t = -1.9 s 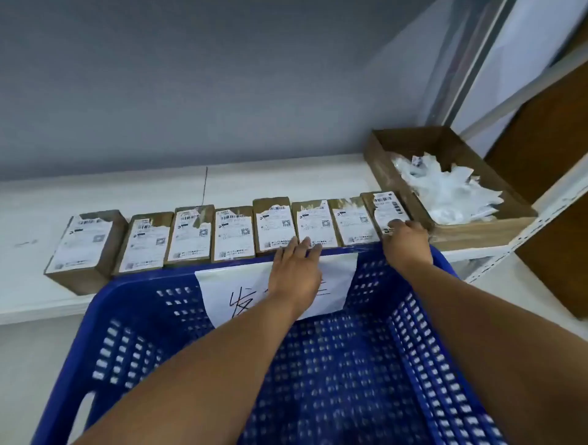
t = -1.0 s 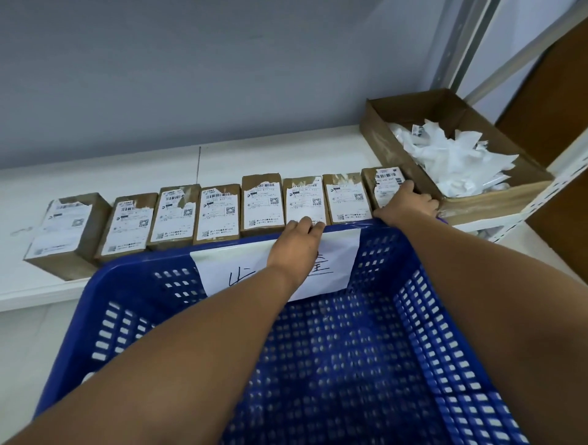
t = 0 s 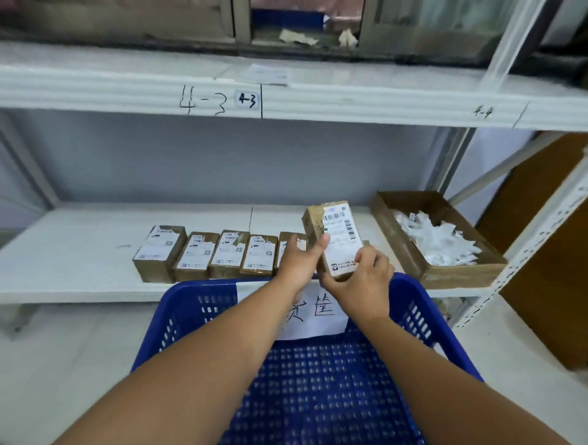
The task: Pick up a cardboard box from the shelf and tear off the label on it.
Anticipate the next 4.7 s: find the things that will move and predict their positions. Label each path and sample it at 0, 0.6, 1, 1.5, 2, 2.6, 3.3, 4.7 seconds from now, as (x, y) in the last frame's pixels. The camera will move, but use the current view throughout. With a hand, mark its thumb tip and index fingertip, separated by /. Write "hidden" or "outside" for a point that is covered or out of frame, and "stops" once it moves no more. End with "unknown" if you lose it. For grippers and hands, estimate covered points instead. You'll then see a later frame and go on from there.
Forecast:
small taped cardboard box: (333, 239) (320, 273) (319, 289) (303, 291) (306, 307) (298, 345) (306, 345) (321, 348)
old white shipping label: (341, 239) (323, 272) (319, 287) (305, 288) (306, 304) (300, 344) (304, 342) (319, 337)
left hand: (325, 233)/(301, 231) (309, 259)/(312, 253) (307, 273)/(313, 268) (299, 258)/(298, 240) (302, 268)/(302, 262) (286, 301)/(289, 304) (307, 299)/(310, 300) (330, 306)/(327, 282)
right hand: (323, 274)/(355, 260) (333, 251)/(344, 240) (324, 274)/(338, 257) (305, 270)/(318, 251) (309, 285)/(320, 264) (308, 308)/(307, 301) (331, 298)/(318, 301) (338, 297)/(328, 317)

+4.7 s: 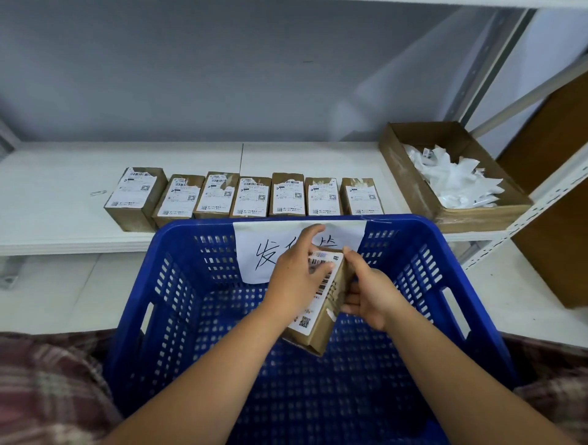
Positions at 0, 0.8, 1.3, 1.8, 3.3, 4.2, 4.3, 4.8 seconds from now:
small taped cardboard box: (320, 303) (322, 309) (318, 302) (331, 296) (317, 252) (315, 256) stops
old white shipping label: (317, 293) (318, 302) (312, 294) (333, 290) (263, 233) (263, 228) (263, 230) (253, 226)
left hand: (330, 259)/(328, 231) (333, 253)/(335, 257) (326, 246)/(333, 249) (343, 253)/(347, 257) (290, 241)/(224, 222) (276, 238)/(269, 236) (273, 238)/(265, 237) (261, 233)/(259, 229)
right hand: (340, 247)/(328, 269) (340, 247)/(325, 269) (338, 249)/(328, 259) (343, 265)/(347, 263) (329, 253)/(348, 250) (323, 253)/(346, 228) (325, 256)/(346, 229) (326, 256)/(349, 233)

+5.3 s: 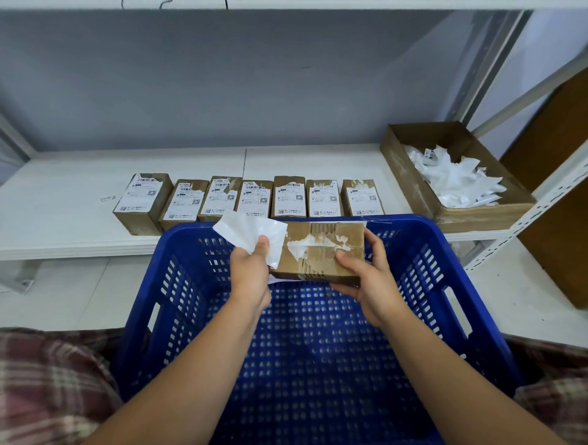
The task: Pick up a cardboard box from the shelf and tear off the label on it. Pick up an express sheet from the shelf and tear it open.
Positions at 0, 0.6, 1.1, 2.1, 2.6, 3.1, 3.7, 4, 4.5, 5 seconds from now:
small taped cardboard box: (319, 250) (325, 250) (322, 255) (339, 246) (334, 258) (324, 240) (311, 194) (315, 199) stops
old white shipping label: (251, 235) (262, 211) (258, 213) (236, 201) (254, 212) (264, 214) (269, 173) (282, 180) (330, 168) (426, 177)
left hand: (261, 236)/(264, 237) (292, 225)/(286, 219) (273, 230)/(268, 230) (265, 214)/(273, 209) (266, 245)/(260, 222) (301, 226)/(293, 228) (288, 192)/(284, 186) (292, 193)/(293, 199) (328, 196)/(324, 192) (350, 193)/(349, 185)
right hand: (335, 253)/(355, 227) (343, 248)/(364, 231) (334, 253)/(353, 237) (361, 244)/(363, 231) (355, 244)/(368, 239) (335, 198)/(349, 208) (315, 195)/(329, 186) (321, 196)/(333, 193) (320, 179)/(326, 168) (417, 187)/(423, 179)

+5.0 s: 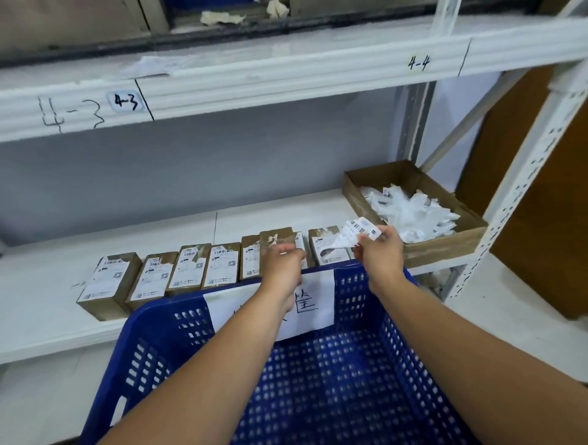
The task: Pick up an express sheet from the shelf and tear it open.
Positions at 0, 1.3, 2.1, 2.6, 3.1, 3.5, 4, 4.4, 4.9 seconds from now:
old white shipping label: (352, 235) (416, 214) (408, 215) (408, 215) hidden hidden hidden hidden hidden
new printed express sheet: (156, 65) (156, 65) (156, 65) (156, 65) (156, 65) (156, 65) (163, 67) (168, 69) (203, 98)
left hand: (301, 250)/(298, 243) (352, 283)/(359, 281) (348, 293)/(354, 292) (336, 264)/(346, 266) (263, 210)/(274, 213) (124, 109)/(141, 79) (99, 87)/(121, 83) (112, 69)/(118, 60) (201, 129)/(176, 106)
right hand: (365, 234)/(369, 226) (422, 243)/(417, 216) (408, 251)/(409, 249) (392, 246)/(383, 242) (294, 201)/(283, 202) (212, 124)/(200, 121) (194, 101)/(181, 81) (180, 74)/(184, 90) (204, 109)/(184, 99)

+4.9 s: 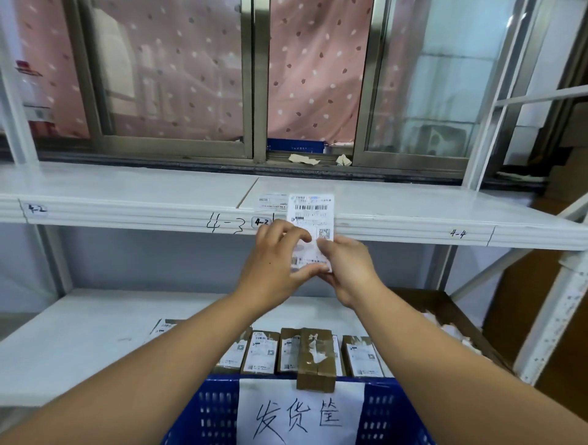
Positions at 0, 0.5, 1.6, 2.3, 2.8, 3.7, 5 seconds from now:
new printed express sheet: (311, 231) (300, 363) outside outside outside outside (334, 399)
left hand: (321, 260)/(304, 240) (268, 333)/(275, 329) (298, 399)/(308, 409) (299, 398)/(312, 410) (304, 409)/(313, 415) (309, 413)/(318, 420) (246, 382)/(258, 379)
right hand: (320, 244)/(309, 236) (313, 375)/(302, 368) (344, 413)/(334, 414) (344, 421)/(334, 422) (346, 421)/(337, 422) (338, 427)/(346, 404) (369, 411)/(362, 413)

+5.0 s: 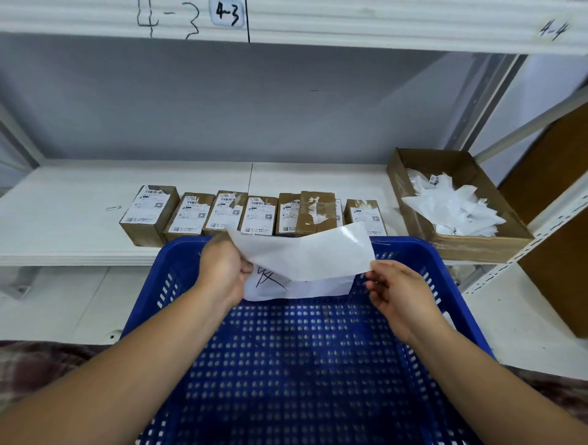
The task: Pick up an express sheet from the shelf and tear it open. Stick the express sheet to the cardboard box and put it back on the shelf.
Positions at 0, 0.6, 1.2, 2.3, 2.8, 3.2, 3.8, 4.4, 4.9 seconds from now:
new printed express sheet: (334, 254) (345, 264) (320, 248) (352, 206) (365, 222) (366, 220) (342, 218) (333, 206) (335, 197)
white backing paper: (261, 254) (295, 333) (300, 318) (440, 196) (451, 204) (451, 209) stops
left hand: (235, 239)/(247, 236) (334, 284)/(325, 258) (300, 253)/(305, 261) (337, 214)/(343, 213) (347, 227)/(353, 226) (347, 226)/(354, 223) (330, 196)/(336, 213) (303, 199)/(298, 199) (300, 201)/(302, 204)
right hand: (372, 264)/(364, 266) (362, 254)/(348, 260) (298, 297)/(301, 271) (430, 210)/(431, 197) (412, 231)/(437, 229) (442, 230)/(445, 224) (344, 208)/(339, 208) (341, 206)/(339, 202) (337, 200)/(332, 198)

